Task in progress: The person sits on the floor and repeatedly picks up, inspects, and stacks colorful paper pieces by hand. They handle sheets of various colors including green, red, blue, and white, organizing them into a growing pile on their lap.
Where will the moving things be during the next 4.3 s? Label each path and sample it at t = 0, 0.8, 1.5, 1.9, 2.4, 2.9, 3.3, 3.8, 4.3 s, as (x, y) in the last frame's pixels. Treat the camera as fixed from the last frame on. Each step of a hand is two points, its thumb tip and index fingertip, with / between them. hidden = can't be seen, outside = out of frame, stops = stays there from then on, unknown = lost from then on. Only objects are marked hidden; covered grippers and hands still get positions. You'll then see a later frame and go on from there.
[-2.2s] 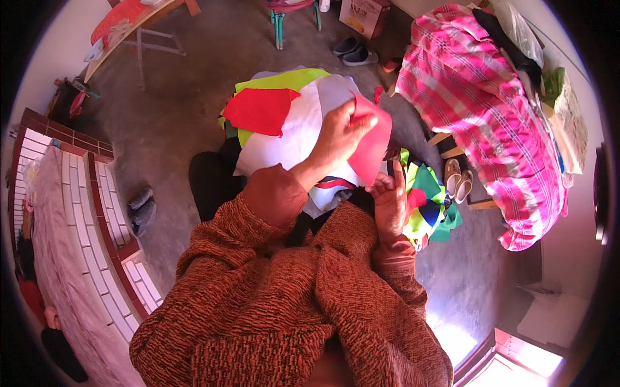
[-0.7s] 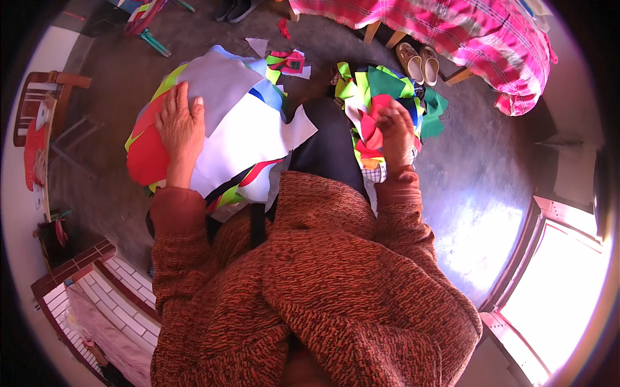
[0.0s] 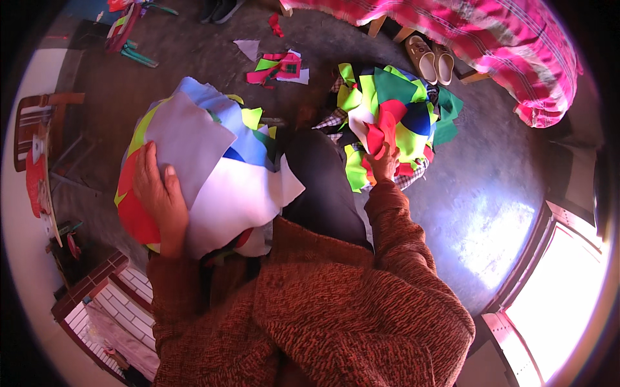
white sheet: (359, 122) (359, 122) (392, 112) (408, 154) (469, 183) (287, 286) (260, 265) (209, 268) (201, 275)
wide lime-green strip: hidden (367, 103) (377, 119) (409, 138) (486, 149) (328, 202) (281, 201) (202, 210) (192, 215)
angular red piece: hidden hidden hidden (380, 131) (423, 157) hidden hidden hidden hidden
long red strip: (387, 123) (387, 123) hidden hidden (443, 189) (322, 259) (286, 262) (291, 246) (281, 237)
left hand: (169, 167)/(154, 143) (167, 168)/(153, 143) (170, 168)/(154, 144) (174, 160)/(155, 138) (181, 148)/(159, 131) (281, 285)/(292, 233) (253, 241)/(258, 224) (174, 255)/(169, 237) (166, 263)/(157, 246)
right hand: (365, 157)/(385, 142) (364, 150)/(378, 136) (396, 137)/(395, 136) (421, 147)/(413, 133) (498, 166)/(483, 133) (349, 223)/(325, 187) (282, 230)/(276, 204) (276, 242)/(272, 205) (284, 235)/(279, 224)

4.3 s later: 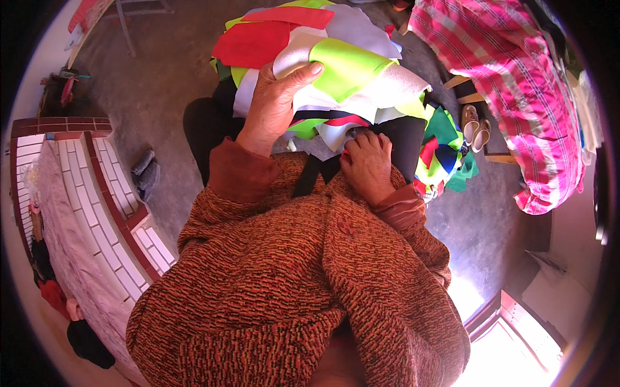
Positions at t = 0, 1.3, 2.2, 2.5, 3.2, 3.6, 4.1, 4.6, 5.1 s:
white sheet: (358, 94) (287, 51) (313, 66) (313, 64) (367, 76) (354, 77) (191, 39) (136, 89) (332, 55)
wide lime-green strip: (349, 68) (325, 94) (383, 125) stops
angular red piece: hidden hidden hidden hidden (317, 74) (317, 65) (154, 49) (219, 47) (289, 56)
long red strip: (346, 155) (413, 150) (417, 171) stops
left hand: (319, 67)/(323, 53) (264, 85)/(280, 53) (284, 55)/(277, 45) (280, 57)/(276, 44) (339, 114)/(355, 97) (322, 99)/(306, 61) (165, 60)/(177, 44) (137, 85)/(129, 86) (291, 104)/(293, 75)
right hand: (346, 157)/(351, 144) (408, 106)/(397, 119) (428, 133)/(415, 143) (426, 133)/(415, 145) (425, 131)/(416, 139) stops

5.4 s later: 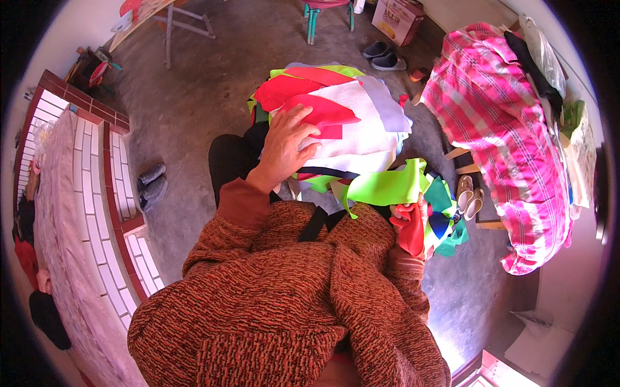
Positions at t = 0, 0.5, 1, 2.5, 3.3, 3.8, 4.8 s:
wide lime-green strip: (385, 186) (386, 186) (385, 187) (386, 186) (393, 186) (395, 185) (363, 121)
angular red piece: (323, 115) (321, 112) (317, 125) (334, 135) stops
long red strip: (411, 229) (411, 229) (411, 230) (408, 227) (404, 233) (389, 238) (387, 233)
left hand: (318, 148)/(316, 131) (328, 136)/(327, 130) (321, 154)/(318, 146) (282, 115)/(269, 104) (361, 202)/(367, 186) (358, 191)/(370, 186) (309, 119)/(319, 116)
right hand: (422, 193)/(411, 199) (423, 194)/(413, 201) (422, 195)/(412, 196) (418, 194)/(405, 201) (413, 201)/(402, 200) (376, 210)/(373, 203) (377, 205)/(373, 199)

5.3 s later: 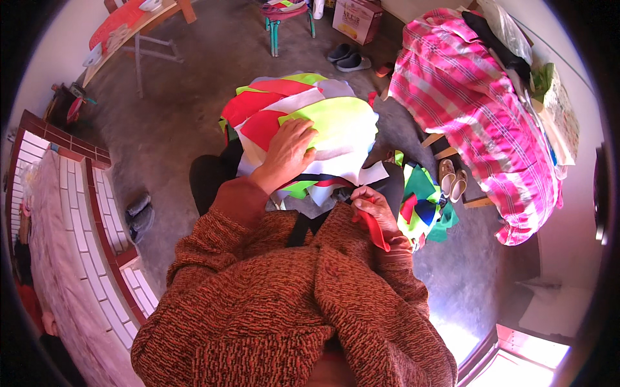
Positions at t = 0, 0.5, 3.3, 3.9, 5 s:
long red strip: (373, 227) (371, 226) (395, 202) (360, 180) (328, 169)
left hand: (313, 149)/(315, 135) (292, 148)/(297, 143) unknown
right hand: (356, 201)/(353, 197) (356, 200)/(352, 196) (402, 174)/(391, 171) (374, 164)/(351, 151) (368, 182)/(351, 180)

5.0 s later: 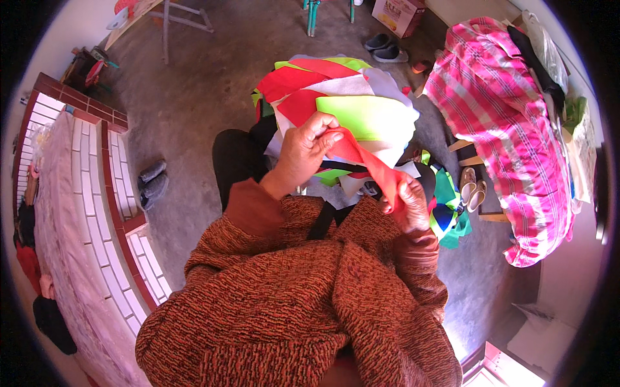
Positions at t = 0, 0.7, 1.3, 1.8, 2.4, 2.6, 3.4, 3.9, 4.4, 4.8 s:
long red strip: (368, 163) (359, 94) (372, 95) stops
left hand: (338, 136)/(336, 131) (318, 96)/(325, 92) (294, 77)/(315, 65) (377, 122)/(389, 97) (378, 124)/(385, 98) (374, 124)/(379, 98) (365, 134)/(366, 102) (361, 136)/(361, 104) (370, 128)/(378, 101) (379, 124)/(382, 100)
right hand: (406, 182)/(386, 176) (399, 96)/(404, 93) (452, 218)/(450, 217) (379, 238)/(379, 237) (392, 227)/(392, 226) (409, 218)/(408, 218) (435, 196)/(448, 188) (436, 185)/(436, 176) (423, 202)/(427, 198) (445, 207)/(451, 206)

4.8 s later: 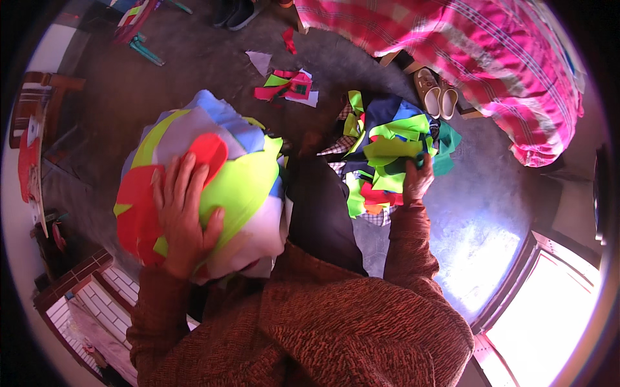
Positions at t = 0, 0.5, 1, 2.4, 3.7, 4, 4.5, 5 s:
angular lime-green piece: (399, 145) (332, 197) (269, 223) (237, 245) (157, 197) (147, 195) (147, 201) (132, 230)
bunch of lime and dark green pieces: (395, 166) (323, 242) (287, 262) (281, 270) (317, 208) (316, 212) (300, 240) (300, 235)
left hand: (220, 205)/(201, 166) (225, 190)/(208, 156) (219, 234)/(198, 213) (242, 262)/(234, 243) (140, 200)/(128, 189) (133, 204)/(120, 194) (164, 203)/(150, 183) (175, 233)/(153, 219)
right hand: (410, 160)/(418, 153) (379, 170)/(361, 150) (305, 196)/(296, 160) (295, 207)/(292, 200) (345, 157)/(326, 146) (342, 159)/(323, 148) (324, 181)/(306, 173) (310, 183)/(300, 166)

